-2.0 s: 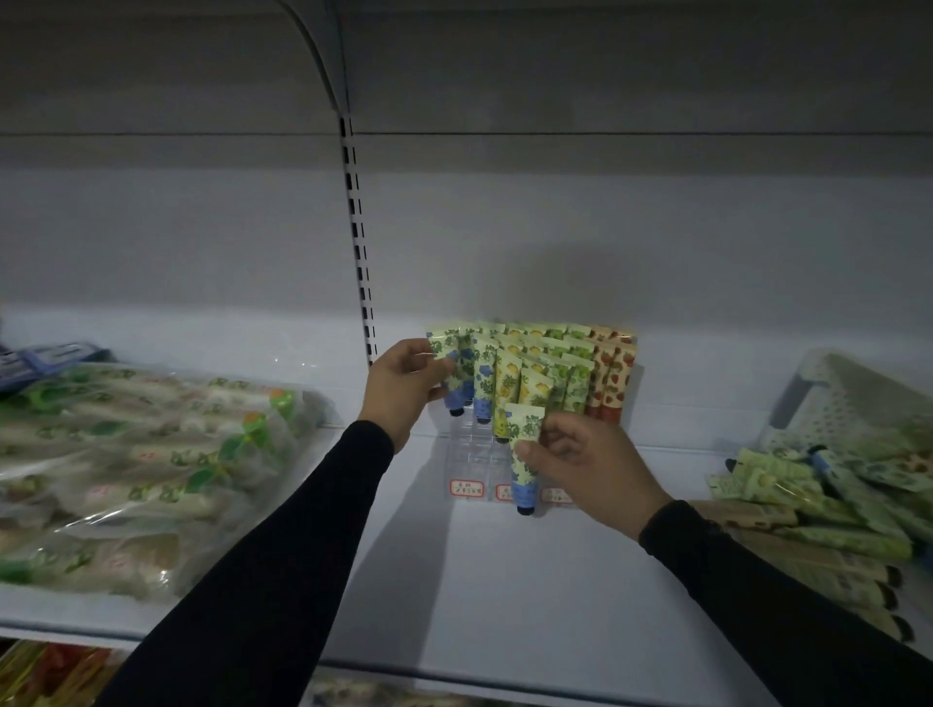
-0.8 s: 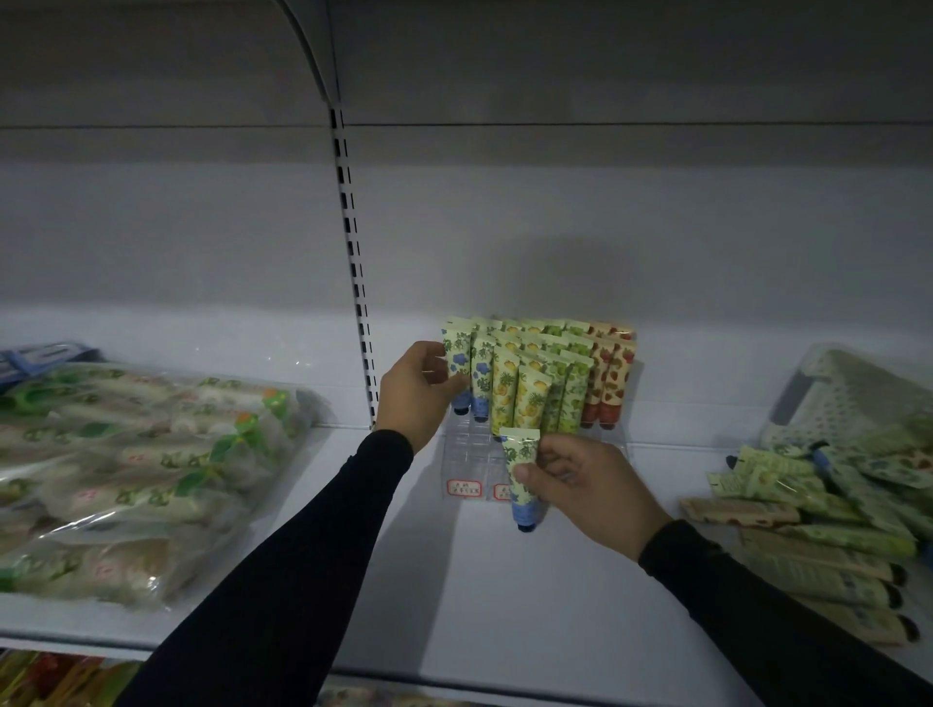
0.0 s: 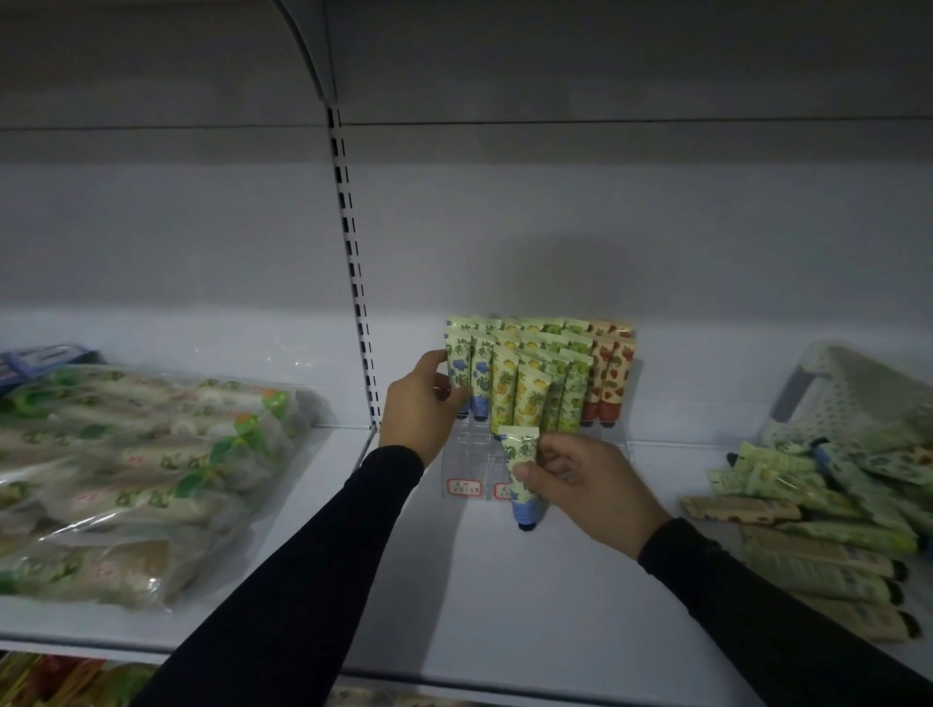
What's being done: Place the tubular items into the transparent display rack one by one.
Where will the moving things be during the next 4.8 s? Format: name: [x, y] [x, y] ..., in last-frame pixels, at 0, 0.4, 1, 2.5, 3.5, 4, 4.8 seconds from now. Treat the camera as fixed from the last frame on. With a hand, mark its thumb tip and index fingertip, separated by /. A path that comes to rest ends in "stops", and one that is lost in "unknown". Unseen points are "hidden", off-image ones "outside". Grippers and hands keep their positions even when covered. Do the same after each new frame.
blue-flowered hand cream tube: [522, 477] [521, 476] [522, 475] [478, 391] stops
left hand: [464, 383]/[450, 352] [463, 390]/[453, 365] [464, 374]/[451, 376] [470, 440]/[464, 415] [464, 501]/[430, 445] stops
right hand: [516, 464]/[513, 460] [515, 464]/[514, 461] [516, 464]/[512, 459] [484, 361]/[491, 351] [483, 335]/[493, 355] [489, 335]/[511, 357] [481, 348]/[499, 369]

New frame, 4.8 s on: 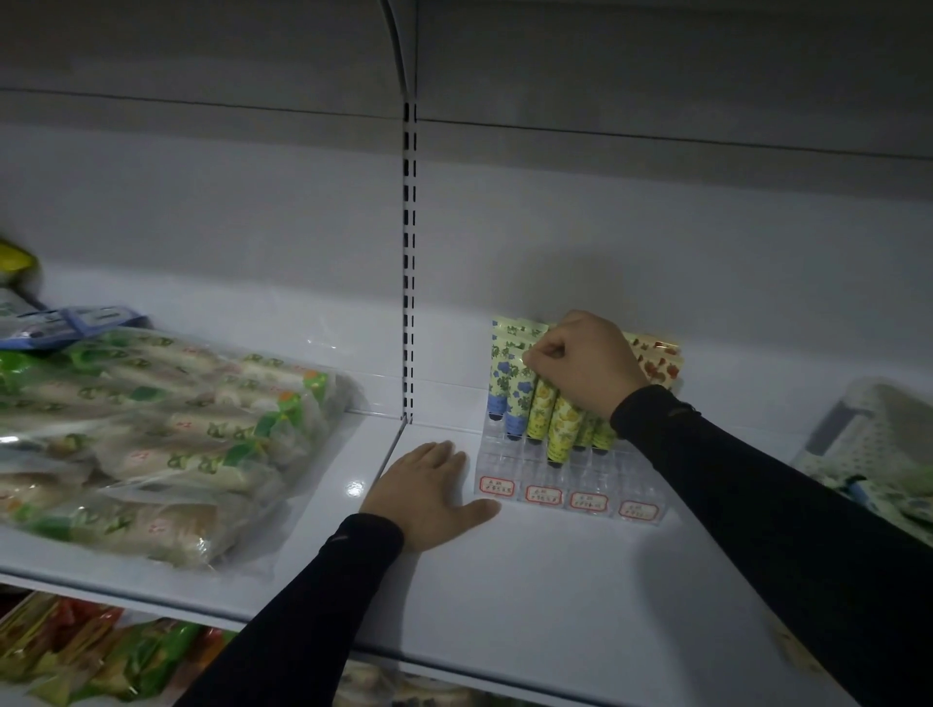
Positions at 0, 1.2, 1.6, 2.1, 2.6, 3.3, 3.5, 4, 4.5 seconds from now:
green patterned hand cream tube: [862, 618] [862, 618] [862, 618] [862, 618] [862, 618] [814, 593] [787, 580] [803, 571] [868, 496]
red and beige hand cream tube: [868, 656] [868, 656] [868, 656] [868, 656] [868, 656] [799, 619] [748, 642] [732, 631] [739, 632]
left hand: [495, 500]/[462, 445] [498, 498]/[464, 458] [494, 482]/[460, 446] [790, 597]/[746, 512] outside/[837, 574] [811, 641]/[792, 585] [782, 621]/[778, 567] [780, 640]/[755, 545] [751, 656]/[724, 588]
right hand: [529, 350]/[545, 373] [538, 337]/[552, 367] [677, 407]/[674, 398] [870, 571]/[866, 526] [914, 618]/[878, 576] [860, 566]/[822, 549] [813, 589]/[790, 548] [844, 582]/[824, 543] [869, 523]/[850, 517]

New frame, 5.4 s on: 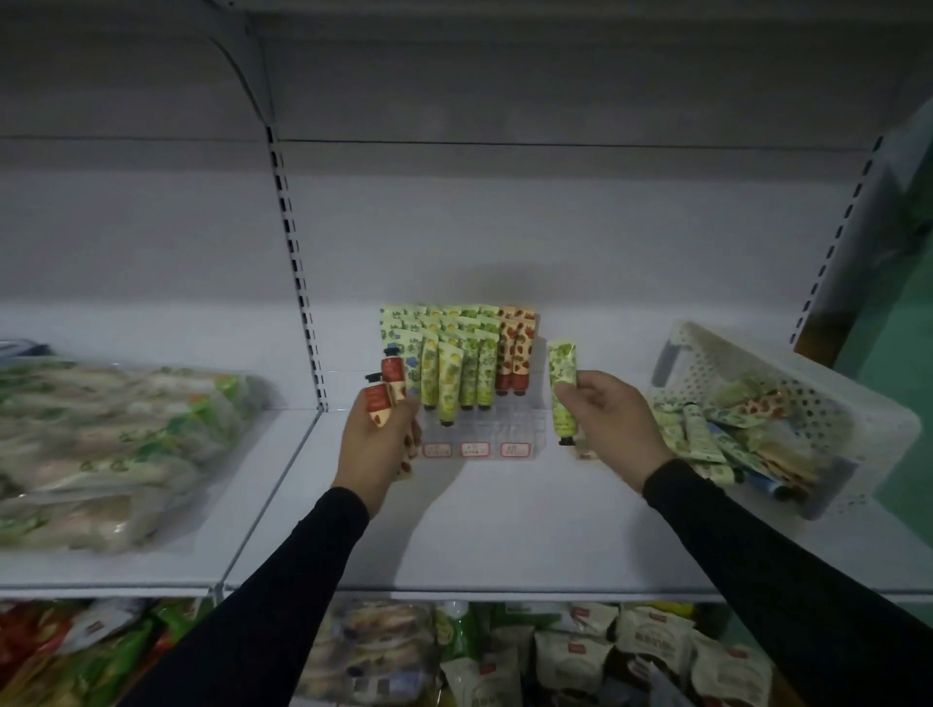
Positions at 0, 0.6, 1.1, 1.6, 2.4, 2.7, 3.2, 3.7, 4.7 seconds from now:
green patterned hand cream tube: [563, 391] [497, 374] [488, 383] [472, 377] stops
red and beige hand cream tube: [397, 391] [369, 399] [367, 401] [369, 400] [369, 400] [369, 400] [368, 401] [370, 400] [496, 434]
red and beige hand cream tube: [383, 415] [360, 423] [360, 427] [361, 429] [361, 429] [361, 430] [360, 429] [360, 427] [439, 415]
left hand: [414, 396]/[408, 402] [382, 408]/[375, 412] [381, 410]/[375, 414] [381, 410]/[376, 415] [381, 411]/[375, 415] [381, 411]/[375, 416] [381, 412]/[375, 416] [379, 411]/[377, 414] [486, 410]/[473, 407]
right hand: [558, 382]/[555, 395] [497, 371]/[512, 385] [487, 378]/[504, 392] [471, 371]/[487, 386] [478, 348]/[475, 356] [475, 347]/[475, 360] [473, 349]/[474, 361] [498, 344]/[498, 370] [495, 435]/[493, 427]

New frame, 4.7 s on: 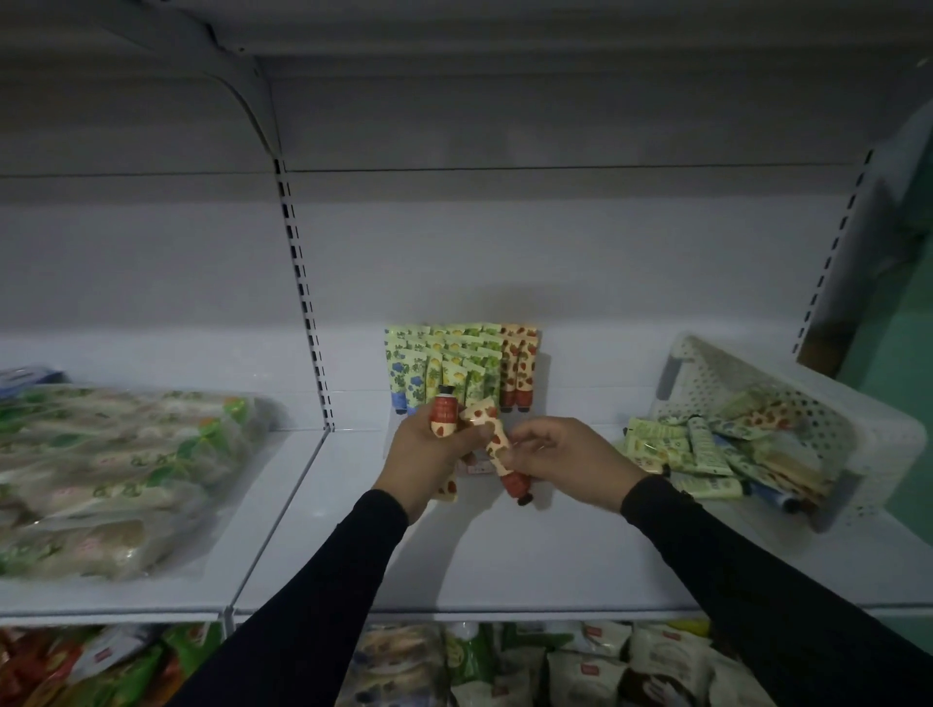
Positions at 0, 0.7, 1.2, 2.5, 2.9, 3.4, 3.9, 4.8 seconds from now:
red and beige hand cream tube: [500, 452] [547, 401] [520, 370] [511, 384] stops
red and beige hand cream tube: [443, 433] [378, 449] [389, 455] [389, 456] [389, 456] [363, 444] [464, 440] [536, 408]
left hand: [489, 427]/[477, 425] [392, 434]/[393, 453] [404, 442]/[405, 455] [404, 441]/[405, 452] [404, 443]/[404, 454] [388, 418]/[381, 434] [457, 398]/[468, 394] [500, 436]/[506, 435]
right hand: [499, 453]/[497, 444] [549, 380]/[566, 396] [522, 353]/[525, 368] [516, 352]/[517, 362] [511, 352]/[514, 364] [526, 370]/[522, 387] [476, 453]/[478, 454] [550, 385]/[545, 394]

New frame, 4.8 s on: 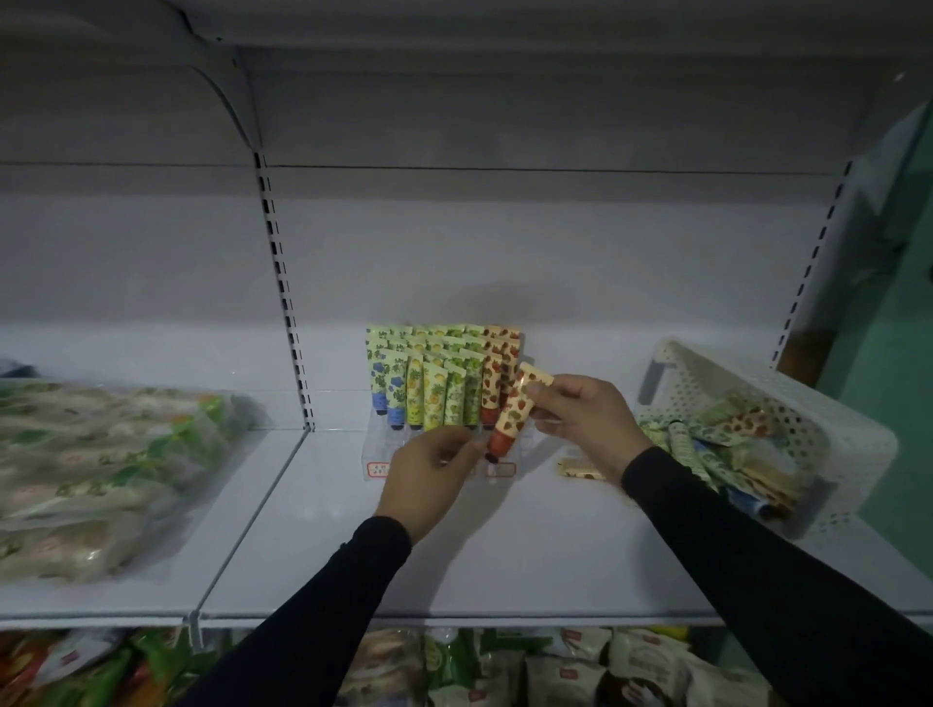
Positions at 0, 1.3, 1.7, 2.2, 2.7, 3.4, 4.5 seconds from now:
red and beige hand cream tube: [516, 411] [510, 388] stops
bunch of yellow-green and red tubes: hidden hidden hidden hidden hidden [632, 473] [622, 507]
left hand: [479, 439]/[485, 438] [406, 456]/[372, 446] [406, 456]/[371, 444] [406, 456]/[372, 446] [413, 456]/[379, 441] [645, 494]/[613, 462] [630, 525]/[609, 500]
right hand: [530, 388]/[525, 397] [514, 355]/[515, 368] [512, 356]/[517, 375] [510, 355]/[513, 370] [590, 399]/[589, 412] [644, 472]/[672, 435] [647, 455]/[648, 433]

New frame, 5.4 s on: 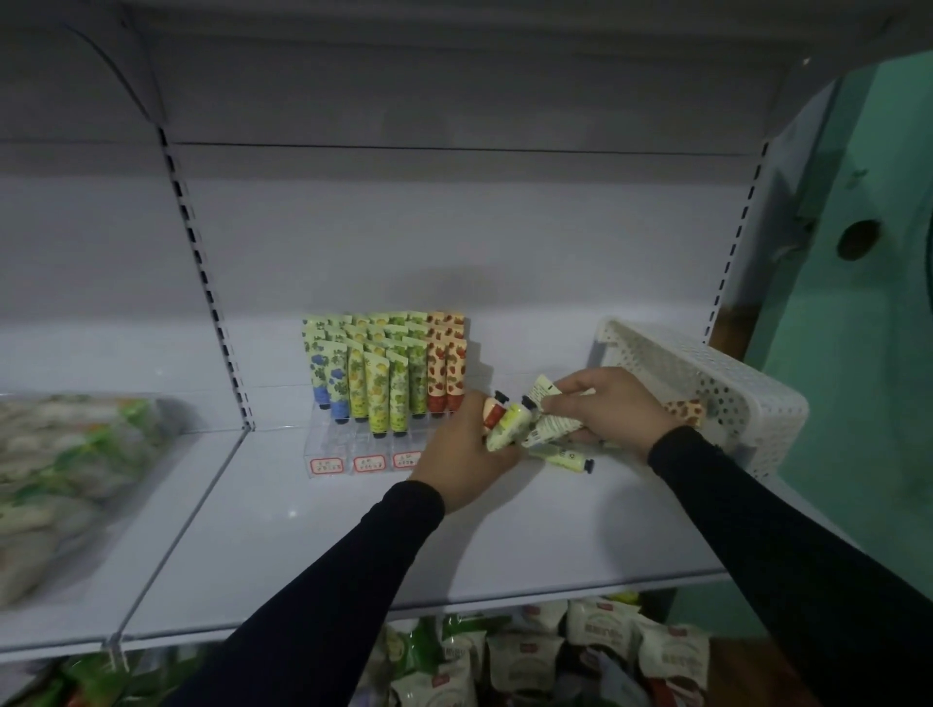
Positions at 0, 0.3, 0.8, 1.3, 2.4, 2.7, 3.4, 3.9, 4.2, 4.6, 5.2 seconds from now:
blue-flowered hand cream tube: [551, 427] [507, 443] [450, 452] [393, 421] [314, 382] stops
blue-flowered hand cream tube: [538, 398] [488, 433] [391, 481] [290, 450] [256, 437] [263, 438] [263, 437] [267, 438] [316, 436] [340, 445] [341, 376]
bunch of yellow-green and red tubes: [501, 426] [454, 440] [377, 457] [271, 450] [243, 449] [250, 449] [251, 448] [251, 449] [286, 445] [305, 454] [252, 458]
left hand: [521, 443]/[499, 419] [480, 463]/[464, 426] [399, 481]/[392, 459] [297, 465]/[282, 448] [279, 452]/[256, 438] [280, 452]/[261, 439] [282, 453]/[261, 443] [283, 452]/[266, 439] [322, 462]/[317, 440] [340, 461]/[339, 439] [285, 457]/[262, 457]
right hand: [542, 404]/[545, 400] [502, 428]/[499, 416] [448, 427]/[446, 432] [406, 383]/[415, 408] [314, 340]/[329, 361] [316, 342]/[336, 354] [316, 343]/[333, 353] [308, 349]/[327, 374] [321, 393]/[322, 388] [349, 403]/[352, 406] [345, 333]/[350, 350]

